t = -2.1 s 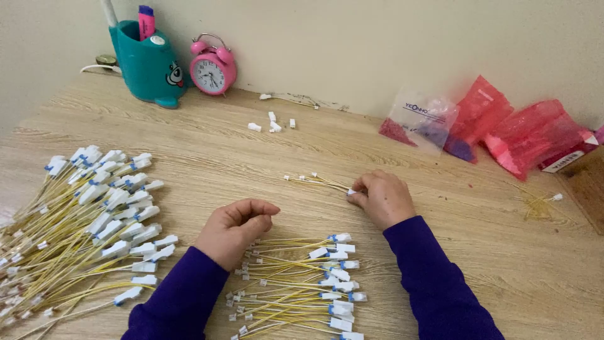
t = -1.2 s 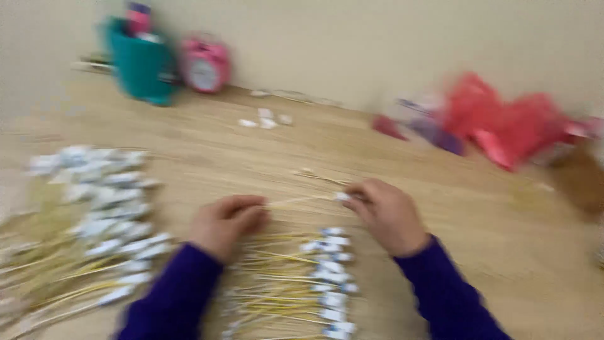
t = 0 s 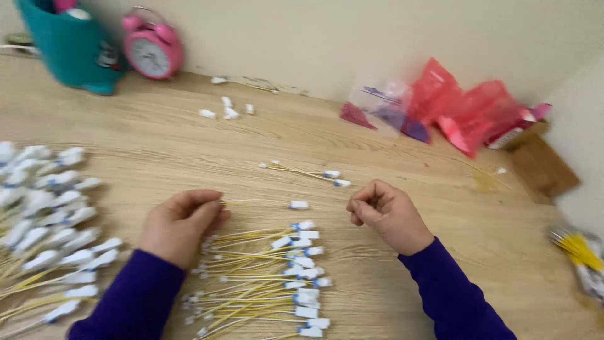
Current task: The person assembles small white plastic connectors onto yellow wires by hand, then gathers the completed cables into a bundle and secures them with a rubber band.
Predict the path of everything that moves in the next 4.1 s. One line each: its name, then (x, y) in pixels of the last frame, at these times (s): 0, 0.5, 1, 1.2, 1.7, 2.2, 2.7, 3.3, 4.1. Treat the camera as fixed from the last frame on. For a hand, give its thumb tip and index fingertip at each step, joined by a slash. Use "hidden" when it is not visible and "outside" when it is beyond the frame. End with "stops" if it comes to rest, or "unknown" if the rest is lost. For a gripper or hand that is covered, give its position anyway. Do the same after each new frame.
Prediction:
yellow wire with white connectors: (262, 200) (250, 204) (244, 204) (244, 205) (248, 195) (258, 190) (259, 185) (242, 192) (239, 204)
left hand: (219, 204)/(220, 194) (227, 202)/(230, 191) (231, 203)/(232, 194) (233, 202)/(233, 193) (226, 197)/(225, 189) (221, 195)/(221, 185) (224, 197)/(224, 187) (229, 198)/(229, 188) (236, 207)/(227, 190)
right hand: (352, 205)/(353, 203) (253, 191)/(251, 187) (249, 207)/(250, 196) (249, 206)/(250, 197) (257, 206)/(255, 196) (274, 207)/(269, 204) (264, 213)/(272, 209) (246, 212)/(242, 201) (232, 204)/(226, 199)

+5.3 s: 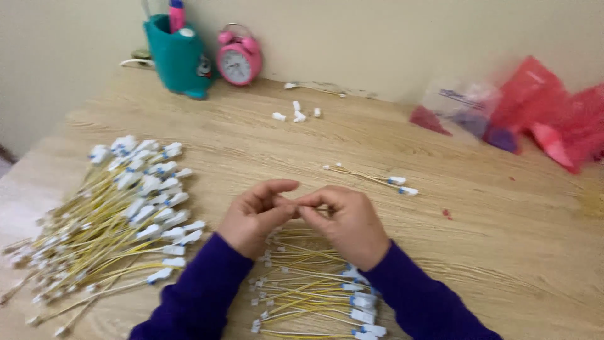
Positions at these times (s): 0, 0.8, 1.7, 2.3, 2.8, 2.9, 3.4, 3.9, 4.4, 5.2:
yellow wire with white connectors: (376, 181) (364, 174) (322, 201) (322, 198) (324, 199) (324, 199) (328, 202) stops
left hand: (299, 210)/(297, 186) (294, 208)/(296, 188) (277, 197)/(281, 192) (278, 200)/(279, 193) (280, 200)/(282, 195) (281, 201)/(282, 194) (285, 203)/(287, 197) stops
right hand: (300, 210)/(295, 202) (382, 179)/(385, 179) (337, 204)/(340, 203) (456, 225)/(441, 221) (432, 220)/(436, 218) (430, 218)/(433, 217) (432, 203)/(431, 205) (461, 209)/(459, 208) (454, 203)/(450, 201) (442, 183)/(445, 188)

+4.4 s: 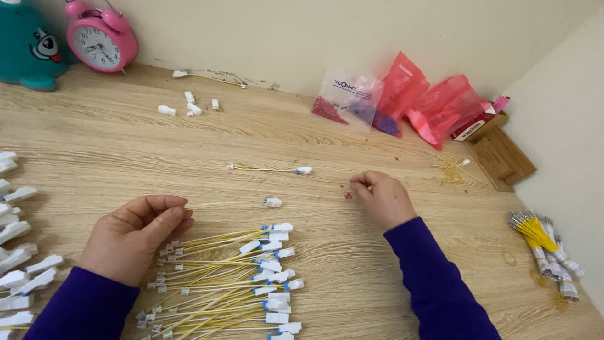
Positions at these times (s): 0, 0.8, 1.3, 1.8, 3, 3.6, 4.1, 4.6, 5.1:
yellow wire with white connectors: (232, 203) (235, 204) (235, 203) (236, 204) (208, 205) (208, 205) (223, 207) (213, 208) (216, 212)
left hand: (179, 213)/(181, 204) (184, 213)/(185, 205) (184, 213)/(186, 204) (191, 212)/(192, 203) (196, 207)/(197, 198) (197, 208)/(197, 200) (191, 208)/(185, 197) (195, 212)/(189, 199) (190, 213)/(185, 196)
right hand: (355, 186)/(352, 185) (344, 169)/(347, 173) (341, 179)/(339, 176) (321, 193)/(319, 189) (211, 204)/(207, 194) (209, 206)/(208, 195) (202, 209)/(186, 191) (197, 209)/(183, 197) (199, 210)/(197, 209)

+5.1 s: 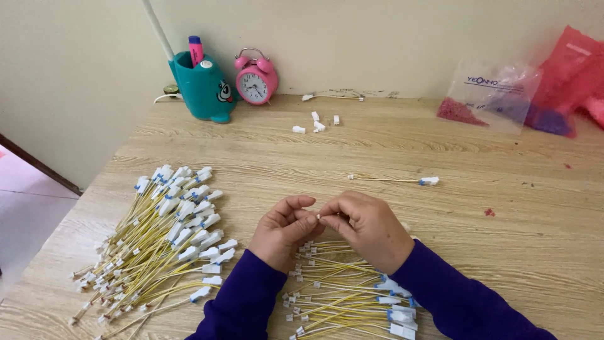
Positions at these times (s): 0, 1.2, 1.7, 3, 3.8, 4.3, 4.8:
yellow wire with white connectors: (393, 179) (393, 179) (393, 179) (393, 179) (378, 183) (347, 209) (342, 208)
left hand: (316, 218)/(312, 202) (311, 215)/(308, 203) (310, 216)/(307, 203) (317, 220)/(313, 198) (319, 218)/(323, 209) (315, 211)/(316, 201) (303, 214)/(303, 211)
right hand: (325, 216)/(323, 215) (324, 216)/(317, 214) (320, 215)/(314, 215) (325, 223)/(321, 219) (387, 183)/(391, 185) (357, 206)/(363, 212) (364, 191)/(363, 192)

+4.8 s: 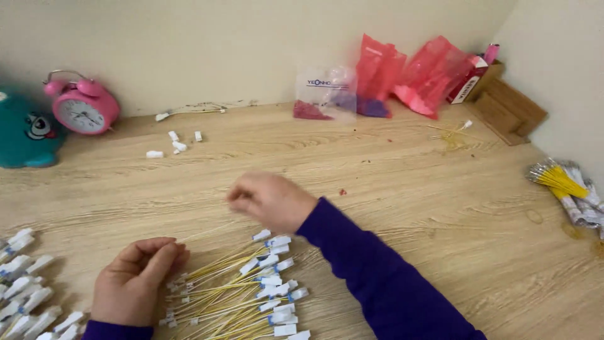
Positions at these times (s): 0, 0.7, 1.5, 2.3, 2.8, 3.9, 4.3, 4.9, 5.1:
yellow wire with white connectors: (212, 229) (216, 225) (218, 242) (186, 242) (194, 241) (173, 244) (171, 246) (179, 243) (179, 243)
left hand: (173, 247)/(172, 244) (169, 246)/(167, 246) (186, 235)/(180, 235) (185, 232)/(182, 235) (187, 236)/(179, 225) (187, 239)/(179, 220) (184, 238)/(177, 219) (187, 239)/(175, 217) (191, 239)/(184, 215)
right hand: (230, 205)/(232, 206) (344, 194)/(346, 193) (245, 213)/(243, 214) (199, 234)/(191, 233) (187, 240)/(170, 227) (178, 238)/(159, 221) (171, 243)/(167, 245) (188, 241)/(179, 235) (186, 242)/(175, 239)

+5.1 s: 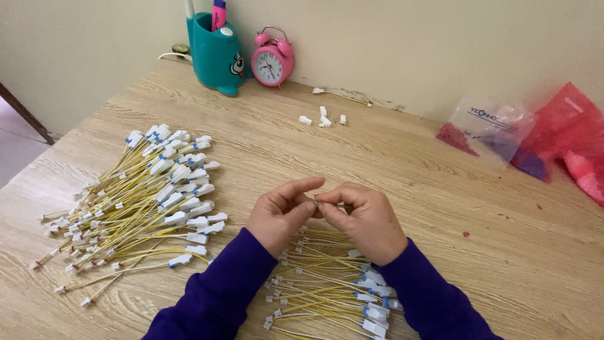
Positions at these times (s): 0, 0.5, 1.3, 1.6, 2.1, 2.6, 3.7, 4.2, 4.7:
bundle of yellow wires with white connectors: (324, 283) (324, 283) (333, 265) (346, 246) (342, 235) (341, 258) (338, 262) (341, 272) (342, 242)
left hand: (317, 205)/(321, 182) (299, 199)/(306, 186) outside/(255, 321) outside/(282, 310) (344, 274)/(313, 244) (363, 232)/(365, 252) (375, 187)/(361, 200) (411, 277)/(388, 222) (390, 212)/(387, 219)
right hand: (321, 206)/(315, 199) (359, 240)/(362, 205) (320, 317)/(329, 207) (337, 257)/(341, 241) (350, 240)/(355, 234) (368, 303)/(357, 262) (379, 321)/(381, 213) (334, 286)/(327, 247) (408, 243)/(356, 226)

